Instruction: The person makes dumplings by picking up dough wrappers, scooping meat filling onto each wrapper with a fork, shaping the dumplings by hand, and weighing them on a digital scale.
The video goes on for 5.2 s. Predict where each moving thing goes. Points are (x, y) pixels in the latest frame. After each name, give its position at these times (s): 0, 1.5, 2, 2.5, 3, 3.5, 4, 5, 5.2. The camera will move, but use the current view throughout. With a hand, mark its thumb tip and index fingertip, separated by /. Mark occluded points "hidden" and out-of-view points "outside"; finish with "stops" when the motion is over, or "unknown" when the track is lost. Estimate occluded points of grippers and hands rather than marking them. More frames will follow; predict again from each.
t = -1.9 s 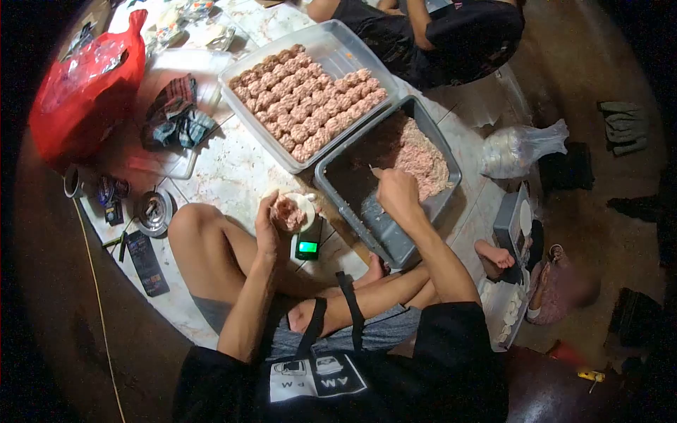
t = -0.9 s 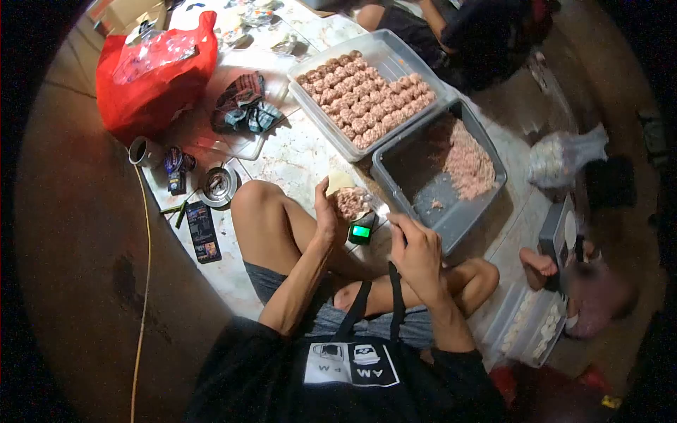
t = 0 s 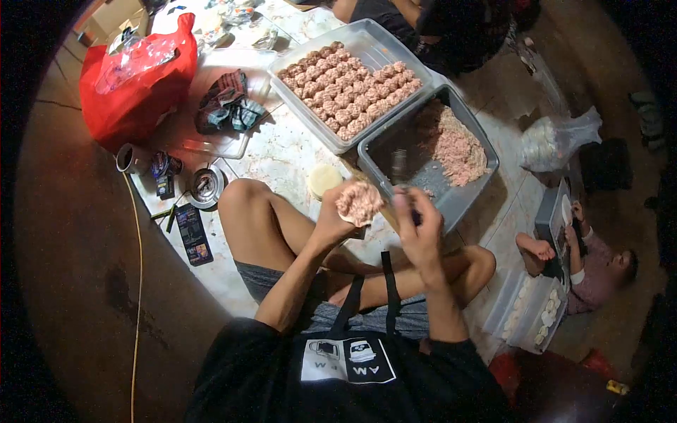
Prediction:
metal fork with blue handle: (402, 187) (400, 219) (400, 242) (447, 201) (379, 228) (427, 213) (380, 227) (384, 223) (386, 229)
meat dumpling with round dough wrapper: (359, 202) (360, 198) (348, 198) (371, 215) (360, 209) (355, 207) (365, 209) (366, 210) (370, 214)
left hand: (376, 210)/(369, 192) (379, 213)/(362, 200) (371, 203)/(353, 193) (388, 219)/(370, 215) (365, 213)/(362, 205) (373, 210)/(360, 206) (375, 208)/(362, 203) (375, 215)/(369, 206) (374, 220)/(368, 208)
right hand: (398, 195)/(397, 198) (404, 224)/(403, 221) (402, 244)/(404, 243) (458, 198)/(455, 195) (392, 230)/(395, 234) (434, 214)/(433, 215) (387, 232)/(387, 236) (393, 228)/(394, 230) (396, 228)/(399, 233)

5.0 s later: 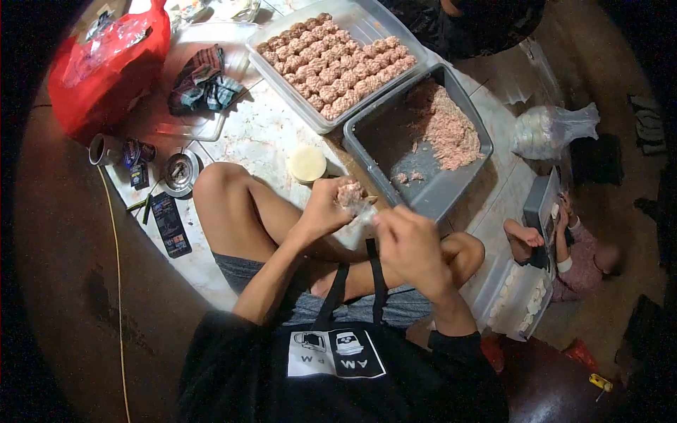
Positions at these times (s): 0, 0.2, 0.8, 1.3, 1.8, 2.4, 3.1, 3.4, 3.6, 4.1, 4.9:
metal fork with blue handle: (372, 216) (374, 222) (412, 198) (404, 172) (409, 178) (395, 161) (467, 153) (442, 178) (426, 186) (337, 195) (442, 172)
meat dumpling with round dough wrapper: (351, 196) (356, 200) (350, 192) (320, 180) (363, 187) (345, 188) stops
meat dumpling with round dough wrapper: (307, 162) (307, 162) (307, 162) (307, 162) (307, 162) (310, 160) (303, 168) (316, 172) (326, 173) (326, 174) (327, 186)
left hand: (361, 203)/(355, 193) (361, 209)/(354, 196) (370, 207)/(349, 203) (354, 186)/(340, 190) (318, 160)/(307, 151) (316, 171)/(316, 161) (299, 148)/(306, 144) (307, 151)/(323, 149) (305, 149)/(335, 154) (287, 152)/(330, 154) (315, 158)/(334, 166)
right hand: (382, 221)/(383, 223) (385, 221)/(388, 225) (422, 201)/(421, 207) (413, 176)/(415, 161) (363, 198)/(362, 179) (394, 162)/(398, 165) (465, 161)/(462, 163) (444, 185)/(443, 179) (428, 196)/(425, 184) (354, 203)/(353, 199) (441, 173)/(437, 169)

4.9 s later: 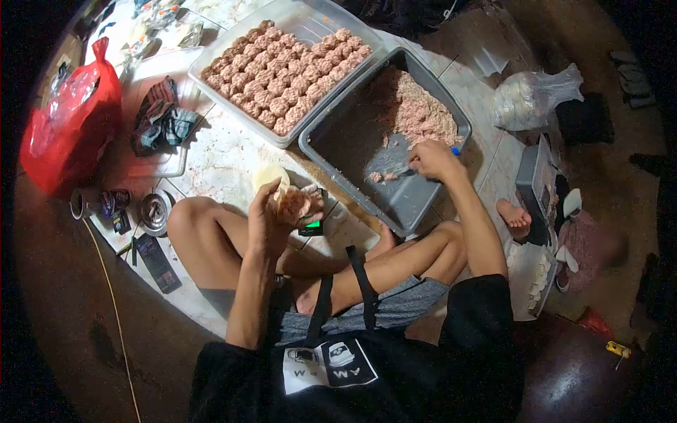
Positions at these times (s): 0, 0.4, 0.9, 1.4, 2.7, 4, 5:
metal fork with blue handle: (417, 165) (388, 165) (319, 218) (357, 202) (345, 227) (332, 227) (416, 134)
meat dumpling with round dough wrapper: (292, 204) (289, 198) (268, 208) (282, 215) (286, 209) (307, 214) (325, 209)
left hand: (271, 180)/(294, 183) (263, 178)/(296, 174) (236, 185)/(283, 172) (251, 178)/(310, 177) (329, 223)/(304, 197) (330, 217)/(317, 207) (339, 226)/(331, 199)
right hand: (417, 165)/(413, 161) (387, 167)/(384, 160) (325, 220)/(321, 210) (341, 207)/(350, 192) (354, 234)/(348, 222) (343, 236)/(343, 235) (421, 134)/(420, 128)

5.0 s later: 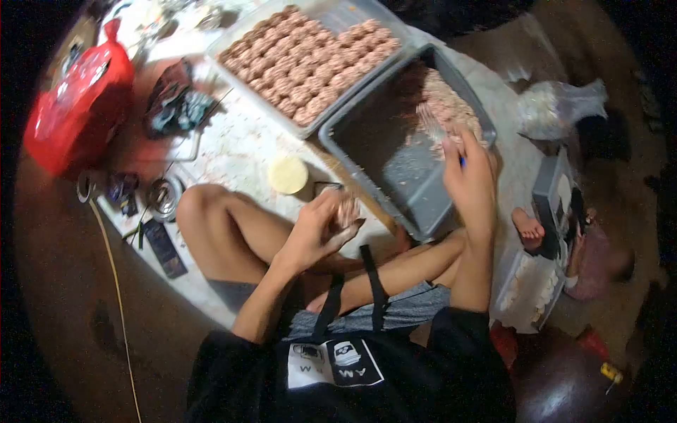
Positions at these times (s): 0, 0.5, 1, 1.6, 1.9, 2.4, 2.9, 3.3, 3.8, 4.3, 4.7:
metal fork with blue handle: (443, 137) (385, 237) (367, 241) (399, 153) (406, 157) (406, 157) (406, 157) (406, 157) (406, 157) (406, 157) (400, 154)
meat dumpling with round dough wrapper: hidden (327, 195) (327, 195) (327, 196) (328, 197) (364, 225) (324, 15) (336, 29) stops
meat dumpling with round dough wrapper: (345, 210) (345, 215) (342, 221) (306, 208) (280, 199) (319, 200) (285, 211) (286, 181) (326, 4) (334, 25) (326, 28)
left hand: (356, 227)/(350, 198) (360, 231)/(350, 223) (357, 242)/(351, 221) (325, 198)/(307, 215) (309, 193)/(290, 211) (345, 201)/(330, 207) (312, 192)/(295, 196) (298, 187)/(278, 151) (263, 177)/(280, 165) (294, 173)/(288, 172) (302, 181)/(300, 173)
right hand: (450, 139)/(449, 132) (393, 245)/(395, 244) (374, 254)/(380, 252) (402, 157)/(402, 151) (329, 223)/(323, 200) (370, 230)/(365, 217) (312, 13)/(337, 17) (295, 133)/(265, 90) (312, 1)/(334, 2) (328, 18)/(336, 6) (404, 154)/(408, 149)

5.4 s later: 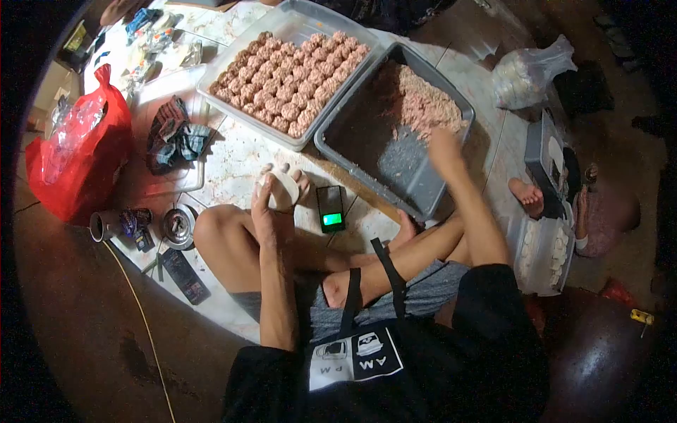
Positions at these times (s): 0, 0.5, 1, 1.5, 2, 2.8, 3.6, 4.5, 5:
metal fork with blue handle: (431, 137) (427, 121) (399, 170) (332, 203) (344, 202) (416, 169) (396, 171) (387, 164) (384, 160)
meat dumpling with round dough wrapper: (280, 190) (299, 192) (314, 191) (307, 194) (307, 194) (298, 196) (299, 187) (316, 198) (317, 194)
left hand: (265, 177)/(269, 167) (283, 179)/(296, 166) (306, 179)/(316, 170) (260, 185)/(307, 164) (268, 177)/(317, 175) (273, 182)/(303, 173) (270, 178)/(302, 163) (279, 180)/(327, 175) (342, 201)/(331, 183)
right hand: (432, 138)/(432, 140) (432, 134)/(432, 135) (409, 177)/(403, 169) (346, 213)/(338, 204) (359, 216)/(355, 206) (409, 154)/(411, 155) (389, 169)/(390, 176) (367, 181)/(374, 183) (376, 177)/(375, 181)

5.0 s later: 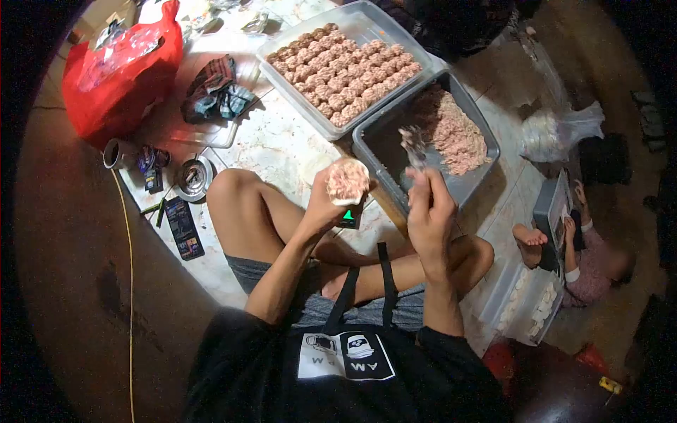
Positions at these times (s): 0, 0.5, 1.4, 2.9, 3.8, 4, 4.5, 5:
metal fork with blue handle: (419, 165) (354, 207) (389, 213) (408, 224) (437, 204) (387, 217) (375, 224) (394, 219)
meat dumpling with round dough wrapper: (347, 181) (340, 180) (357, 198) (340, 191) (353, 196) (358, 200) (352, 199) (359, 206)
left hand: (368, 193)/(362, 175) (357, 183)/(349, 172) (383, 208)/(370, 194) (386, 216)/(363, 200) (372, 205)/(363, 195) (371, 209)/(364, 200) (360, 185)/(352, 174) (375, 216)/(362, 213)
right hand: (409, 177)/(405, 182) (363, 219)/(362, 205) (397, 218)/(391, 213) (410, 238)/(408, 226) (443, 204)/(441, 205) (395, 224)/(399, 225) (386, 228)/(387, 232) (399, 225)/(406, 226)

